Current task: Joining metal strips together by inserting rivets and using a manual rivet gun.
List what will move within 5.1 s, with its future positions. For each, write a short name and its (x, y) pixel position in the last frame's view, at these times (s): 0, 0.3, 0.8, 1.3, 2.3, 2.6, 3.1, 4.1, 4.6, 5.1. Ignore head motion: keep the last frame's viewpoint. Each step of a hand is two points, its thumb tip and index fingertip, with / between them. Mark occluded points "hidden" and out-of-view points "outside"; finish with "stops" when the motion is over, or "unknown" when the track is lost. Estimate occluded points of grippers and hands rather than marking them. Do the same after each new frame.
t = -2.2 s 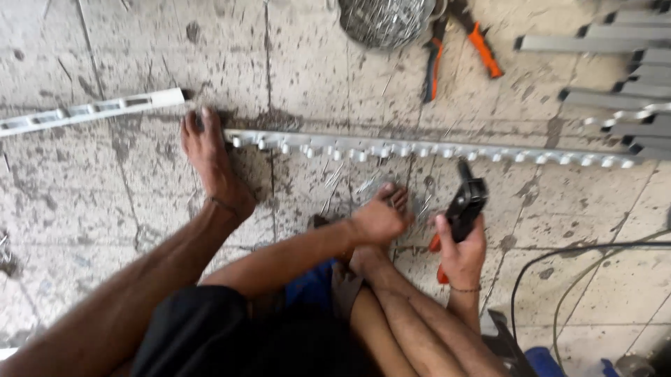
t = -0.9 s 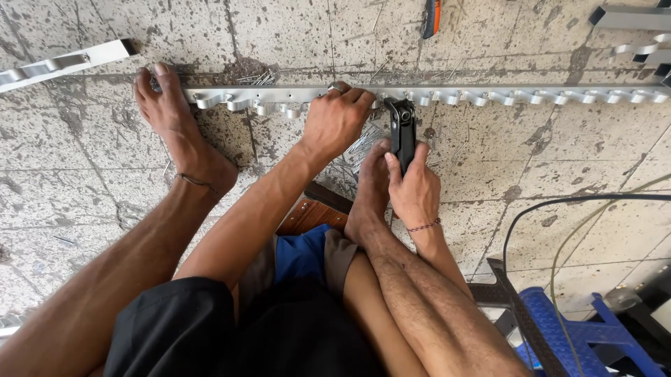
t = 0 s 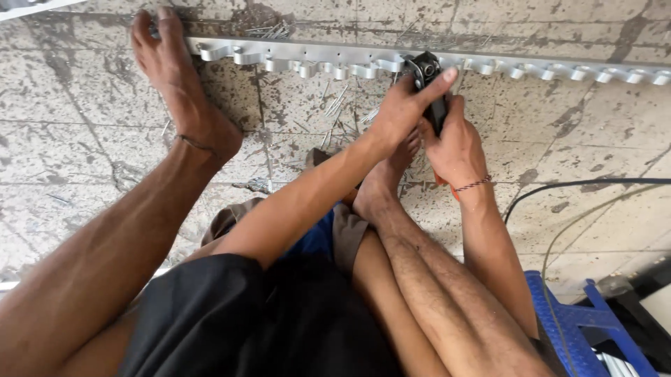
black rivet gun with orange handles: (436, 111) (434, 126) (438, 126) (431, 119) (437, 133) (429, 129) (440, 131) (443, 144) (436, 137) (437, 135)
left hand: (449, 76)/(441, 88) (433, 59)/(439, 81) (431, 66)/(430, 84) (435, 54)/(433, 83) (442, 52)/(440, 81) (440, 52)/(437, 80) (434, 51)/(448, 81) (448, 60)/(453, 85) (442, 54)/(456, 80) (445, 52)/(445, 77)
right hand: (425, 122)/(446, 108) (424, 154)/(428, 157) (437, 177)/(449, 164) (416, 154)/(424, 159) (414, 164)/(423, 173) (409, 161)/(418, 176) (420, 157)/(421, 177) (434, 170)/(446, 199) (420, 157)/(419, 176) (420, 174)/(440, 193)

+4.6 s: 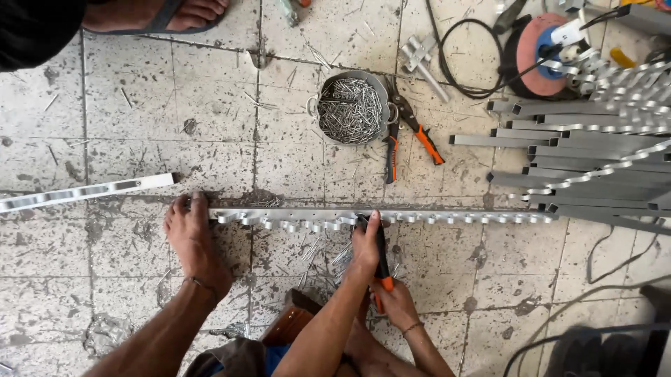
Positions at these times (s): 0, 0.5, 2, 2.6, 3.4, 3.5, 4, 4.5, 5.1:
black rivet gun with orange handles: (382, 262) (382, 260) (389, 267) (412, 240) (459, 250) (451, 247) (430, 246) (425, 244) (408, 257)
left hand: (375, 211)/(387, 225) (377, 210)/(380, 223) (403, 236)/(399, 240) (347, 127)/(348, 121) (342, 113)/(345, 115) (348, 117)/(352, 117) (401, 183)/(395, 180) (404, 188)/(400, 186) (405, 189)/(389, 170)
right hand: (373, 279)/(375, 294) (374, 288)/(391, 302) (377, 286)/(378, 298) (400, 273)/(398, 282) (474, 261)/(438, 257) (463, 256)/(429, 252) (437, 250)/(405, 248) (429, 250)/(401, 250) (396, 268)/(396, 258)

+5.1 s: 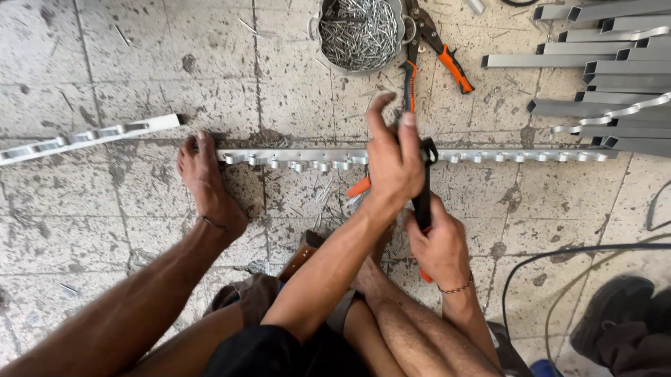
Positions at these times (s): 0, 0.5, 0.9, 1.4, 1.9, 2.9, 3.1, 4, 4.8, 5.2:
black rivet gun with orange handles: (421, 201) (414, 215) (381, 209) (379, 203) (380, 195) (368, 199) (374, 199) (372, 193) (380, 178) (380, 190)
left hand: (415, 119)/(399, 96) (377, 172)/(381, 166) (349, 163)/(342, 158) (346, 167)/(343, 162) (344, 165)/(344, 158) (357, 145)/(370, 164) (355, 143)/(369, 162) (333, 142)/(361, 160) (360, 149)/(368, 168) (355, 144)/(363, 167)
right hand: (410, 214)/(412, 204) (396, 224)/(401, 235) (371, 218)/(385, 219) (355, 217)/(373, 206) (354, 212)/(359, 218) (364, 226)/(385, 243) (384, 231)/(403, 244) (370, 219)/(381, 222) (385, 191)/(398, 197) (393, 219)/(401, 212)

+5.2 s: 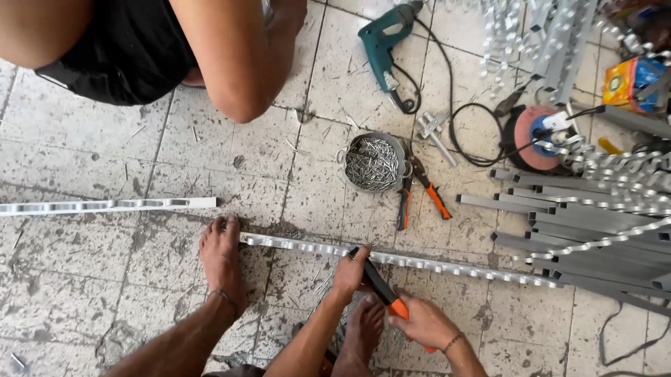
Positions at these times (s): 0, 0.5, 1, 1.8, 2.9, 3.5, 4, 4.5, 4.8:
black rivet gun with orange handles: (383, 291) (385, 291) (377, 295) (381, 298) (380, 299) (377, 303) (381, 299) (400, 314) (419, 323)
left hand: (368, 249)/(370, 269) (372, 250)/(371, 271) (378, 257)/(376, 274) (378, 252)/(380, 268) (380, 257)/(379, 276) (380, 260)/(379, 279) (387, 260)/(386, 274) (401, 266)/(400, 280) (377, 245)/(381, 265)
right hand: (391, 320)/(397, 315) (394, 319)/(403, 325) (370, 309)/(373, 314) (384, 318)/(396, 328) (371, 317)/(372, 325) (376, 329)/(371, 323) (373, 315)/(380, 330) (386, 339)/(392, 346) (412, 369)/(410, 371)

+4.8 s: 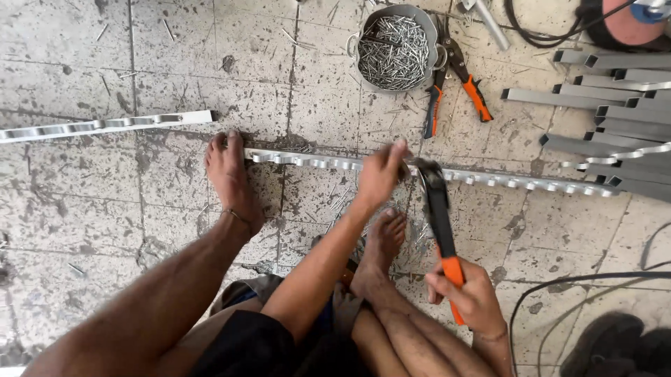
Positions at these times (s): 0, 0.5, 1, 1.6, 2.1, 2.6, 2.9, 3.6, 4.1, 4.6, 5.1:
black rivet gun with orange handles: (442, 232) (489, 226) (507, 200) (477, 185) (463, 184) (435, 189) (430, 194) (376, 208) (373, 201) stops
silver blind rivet: hidden hidden hidden (439, 88) (446, 110) hidden hidden hidden hidden hidden hidden
left hand: (398, 145)/(403, 167) (376, 66)/(379, 67) (396, 48)/(390, 47) (427, 70)/(423, 74) (426, 92)/(426, 95) (439, 110)/(426, 98) (404, 117)/(402, 111) (342, 180)/(330, 160) (345, 175)/(340, 155) (341, 177)/(340, 160) (329, 176)/(321, 164)
right hand: (431, 278)/(428, 279) (520, 247)/(465, 197) (487, 214)/(476, 202) (457, 198)/(443, 193) (447, 198)/(427, 199) (401, 210)/(404, 219) (411, 212)/(416, 211) (363, 219)/(374, 220) (363, 210)/(376, 209) (365, 209)/(372, 203) (370, 210)/(378, 202)

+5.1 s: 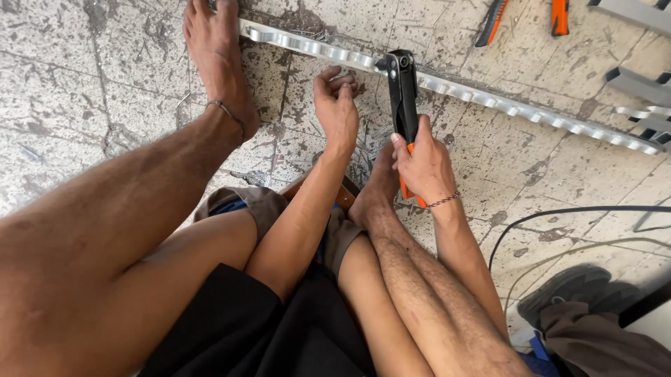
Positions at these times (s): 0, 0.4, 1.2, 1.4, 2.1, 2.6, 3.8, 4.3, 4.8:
black rivet gun with orange handles: (406, 124) (413, 127) (425, 128) (430, 130) (480, 174) (464, 174) (415, 125) (417, 126) (455, 146)
silver blind rivet: hidden hidden hidden hidden (466, 107) (441, 108) hidden hidden hidden
left hand: (349, 88)/(342, 70) (355, 92)/(351, 85) (382, 128)/(381, 118) (376, 123)/(375, 114) (356, 90)/(368, 55) (354, 95)/(365, 53) unknown
right hand: (397, 138)/(408, 130) (402, 140)/(412, 133) (405, 141)/(417, 135) (418, 139)/(423, 133) (463, 184)/(462, 175) (445, 185)/(446, 171) (400, 138)/(417, 127) (405, 138)/(420, 128) (437, 156)/(443, 148)

